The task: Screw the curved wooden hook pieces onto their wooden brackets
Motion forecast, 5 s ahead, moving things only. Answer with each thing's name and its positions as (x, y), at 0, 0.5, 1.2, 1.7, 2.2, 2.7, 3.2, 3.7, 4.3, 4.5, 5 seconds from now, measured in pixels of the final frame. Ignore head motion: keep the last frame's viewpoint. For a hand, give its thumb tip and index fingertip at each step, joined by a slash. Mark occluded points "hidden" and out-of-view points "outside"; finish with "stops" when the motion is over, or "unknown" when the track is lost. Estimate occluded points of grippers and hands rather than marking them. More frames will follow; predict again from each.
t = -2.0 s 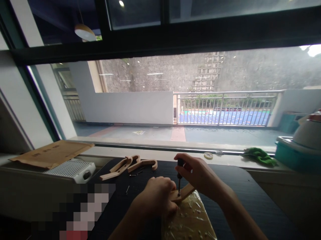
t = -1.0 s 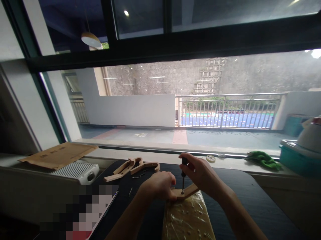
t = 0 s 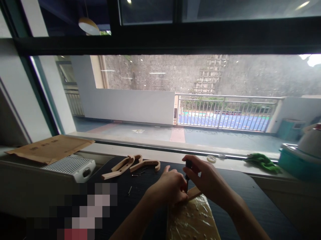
right hand: (186, 170)/(182, 162) (188, 169)/(185, 162) (190, 169)/(184, 160) (191, 168)/(192, 167) (188, 166)/(191, 168) (187, 166)/(192, 171) (188, 166)/(193, 170) (189, 168)/(192, 170) (188, 166)/(191, 168) (189, 168)/(189, 167) (188, 170)/(191, 173)

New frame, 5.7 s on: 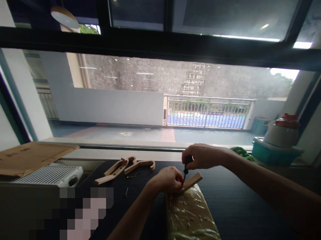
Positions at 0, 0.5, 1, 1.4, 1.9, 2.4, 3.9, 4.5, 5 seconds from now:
right hand: (188, 168)/(185, 167) (187, 167)/(186, 168) (187, 168)/(185, 169) (188, 170)/(185, 170) (188, 169)/(186, 170) (186, 169)/(185, 170) (187, 169)/(187, 170) (182, 163)/(185, 167) (180, 160)/(184, 165)

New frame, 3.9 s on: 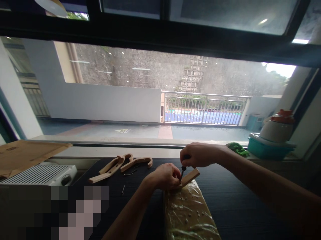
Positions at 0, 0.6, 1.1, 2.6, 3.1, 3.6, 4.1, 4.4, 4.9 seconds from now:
left hand: (179, 183)/(180, 185) (179, 184)/(181, 186) (178, 184)/(180, 186) (179, 186)/(180, 185) (180, 190)/(180, 182) (172, 190)/(175, 177) (173, 191)/(176, 182) stops
right hand: (184, 166)/(184, 167) (180, 160)/(182, 164) (177, 156)/(182, 161) (184, 161)/(181, 161) (180, 159)/(181, 161) (179, 161)/(183, 163) (185, 167)/(184, 165) (183, 167)/(183, 163) (181, 162)/(183, 164)

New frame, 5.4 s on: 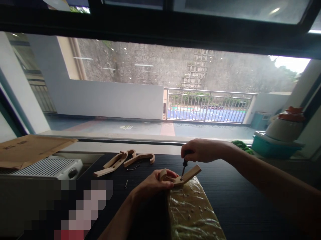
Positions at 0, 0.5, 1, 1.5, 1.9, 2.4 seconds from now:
left hand: (174, 187)/(178, 178) (175, 187)/(178, 178) (175, 186)/(177, 172) (179, 184)/(176, 170) stops

